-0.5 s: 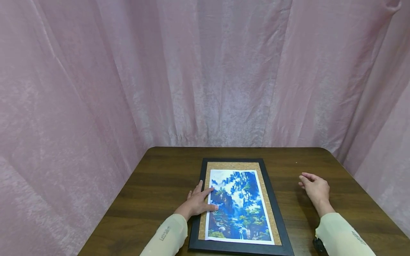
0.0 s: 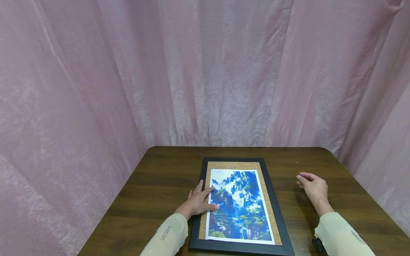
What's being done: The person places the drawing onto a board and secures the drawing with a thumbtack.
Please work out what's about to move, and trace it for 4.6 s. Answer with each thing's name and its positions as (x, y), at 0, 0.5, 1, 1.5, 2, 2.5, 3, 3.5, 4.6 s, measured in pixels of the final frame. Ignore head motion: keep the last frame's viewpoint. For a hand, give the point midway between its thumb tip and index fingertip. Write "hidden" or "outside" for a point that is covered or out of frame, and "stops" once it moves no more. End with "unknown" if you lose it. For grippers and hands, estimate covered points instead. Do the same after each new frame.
purple thumbtack: (298, 177) (298, 176) (297, 176) (294, 174) (285, 170) (274, 167) (266, 165) (258, 164) (243, 165)
right hand: (296, 175) (295, 173) (295, 173) (290, 172) (281, 169) (271, 165) (263, 162) (255, 162) (239, 163)

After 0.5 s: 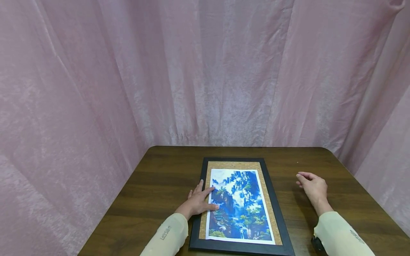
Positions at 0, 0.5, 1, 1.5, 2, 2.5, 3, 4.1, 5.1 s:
purple thumbtack: (298, 176) (297, 176) (294, 174) (285, 170) (275, 167) (266, 165) (258, 164) (243, 165) (237, 169)
right hand: (295, 173) (295, 173) (290, 172) (281, 168) (272, 165) (264, 162) (256, 162) (240, 163) (235, 167)

